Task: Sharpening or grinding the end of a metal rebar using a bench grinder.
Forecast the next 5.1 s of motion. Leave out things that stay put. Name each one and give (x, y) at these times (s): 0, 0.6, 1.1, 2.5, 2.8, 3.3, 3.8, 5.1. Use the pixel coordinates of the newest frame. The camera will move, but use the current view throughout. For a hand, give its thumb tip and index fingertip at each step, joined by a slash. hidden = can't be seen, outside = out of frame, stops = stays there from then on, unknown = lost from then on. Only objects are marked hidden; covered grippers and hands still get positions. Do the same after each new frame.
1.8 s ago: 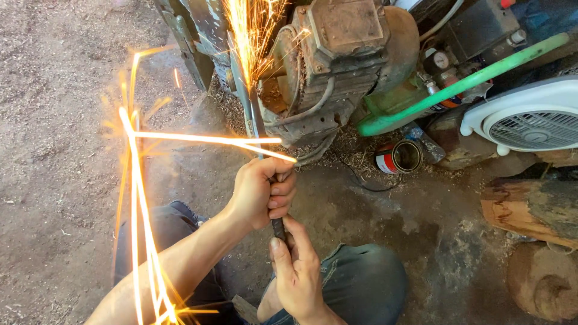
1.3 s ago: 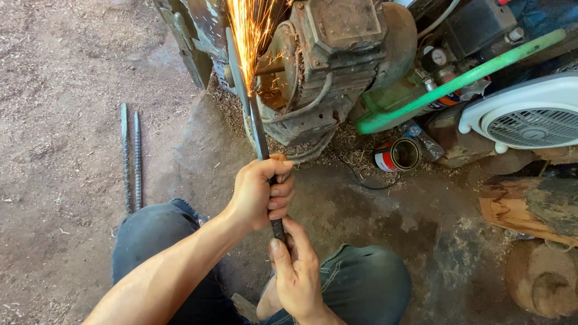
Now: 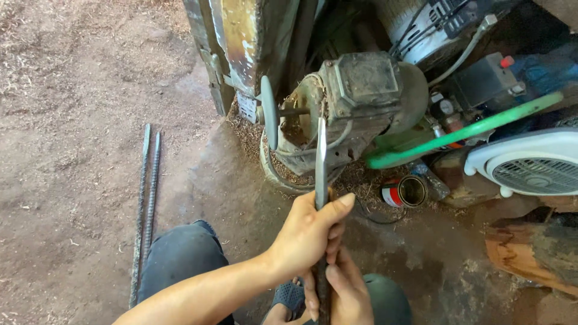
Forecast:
steel rebar with flattened chisel tip: (322, 230) (312, 234) (300, 231) (292, 230) (290, 231) (288, 234) (291, 235) (289, 230)
left hand: (349, 198)/(331, 220) (331, 240)/(311, 245) (314, 248)/(296, 251) (312, 187)/(297, 204) (310, 190)/(294, 205) (309, 195)/(294, 209) (310, 193)/(295, 207) (309, 191)/(292, 204)
right hand: (328, 266)/(323, 245) (329, 274)/(310, 246) (312, 283)/(303, 258) (301, 226)/(289, 229) (300, 227)/(283, 236) (299, 231)/(283, 239) (299, 230)/(286, 232) (298, 227)/(285, 231)

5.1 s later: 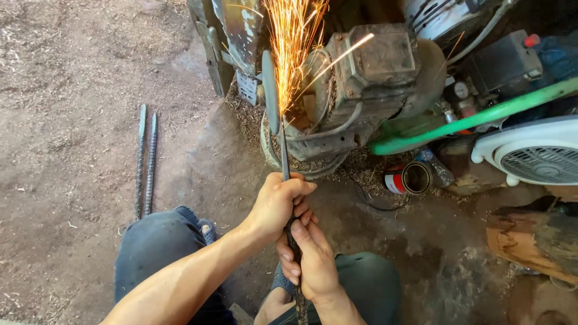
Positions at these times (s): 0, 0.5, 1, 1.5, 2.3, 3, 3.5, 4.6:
steel rebar with flattened chisel tip: (291, 224) (291, 228) (291, 231) (295, 237) (324, 233) (302, 224) (298, 225) (298, 225)
left hand: (311, 184)/(294, 197) (312, 187)/(294, 201) (310, 184)/(294, 197) (316, 194)/(301, 209) (348, 238)/(323, 256) (328, 177)/(313, 197) (319, 184)/(305, 201) (319, 183)/(301, 198)
right hand: (300, 220)/(287, 224) (300, 225)/(286, 228) (299, 221)/(284, 227) (304, 230)/(291, 234) (339, 272)/(314, 268) (312, 214)/(300, 216) (305, 217)/(294, 222) (303, 215)/(292, 217)

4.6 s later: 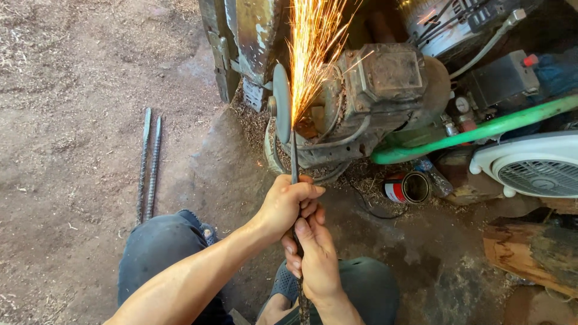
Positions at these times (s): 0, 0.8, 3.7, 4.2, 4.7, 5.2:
steel rebar with flattened chisel tip: (297, 229) (298, 231) (243, 253) (233, 260) (309, 244) (313, 230)
left hand: (319, 187)/(301, 203) (319, 193)/(301, 206) (258, 285)/(270, 290) (258, 289)/(264, 291) (339, 256)/(329, 272) (329, 192)/(320, 204)

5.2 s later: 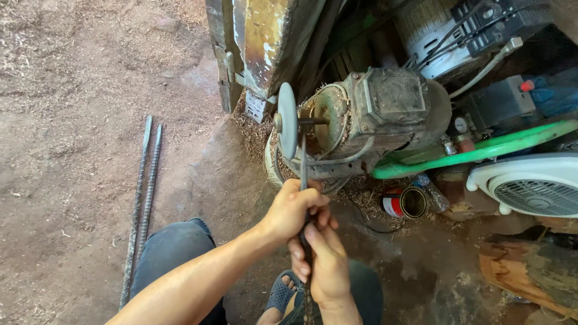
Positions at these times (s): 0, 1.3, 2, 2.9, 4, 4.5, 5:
steel rebar with flattened chisel tip: (305, 233) (295, 235) (294, 237) (321, 241) (300, 231) stops
left hand: (322, 195)/(312, 207) (309, 205)/(300, 215) (309, 207)/(301, 217) (346, 252)/(322, 269) (324, 196)/(312, 213) (321, 201)/(308, 219) (321, 200)/(309, 217)
right hand: (312, 225)/(305, 223) (298, 230)/(288, 230) (299, 233)/(290, 232) (336, 277)/(317, 259) (304, 230)/(294, 224) (302, 235)/(291, 231) (301, 234)/(291, 231)

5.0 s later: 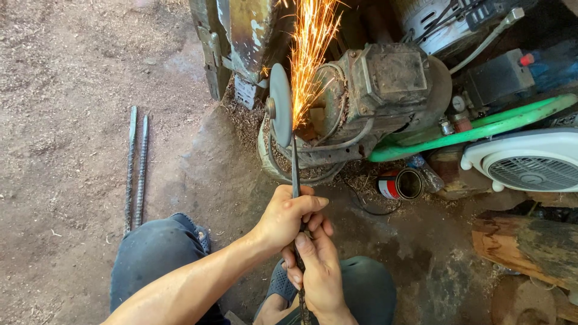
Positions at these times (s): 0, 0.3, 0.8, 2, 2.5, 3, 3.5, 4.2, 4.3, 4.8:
steel rebar with flattened chisel tip: (299, 231) (299, 231) (298, 230) (332, 247) (325, 244) (319, 238) (310, 224) (313, 227) stops
left hand: (321, 198)/(310, 215) (321, 189)/(309, 206) (321, 195)/(307, 211) (360, 273)/(341, 291) (352, 256)/(336, 278) (324, 242)/(332, 255) (311, 185)/(316, 207) (317, 185)/(320, 207) (317, 186)/(320, 208) (317, 190)/(319, 212)

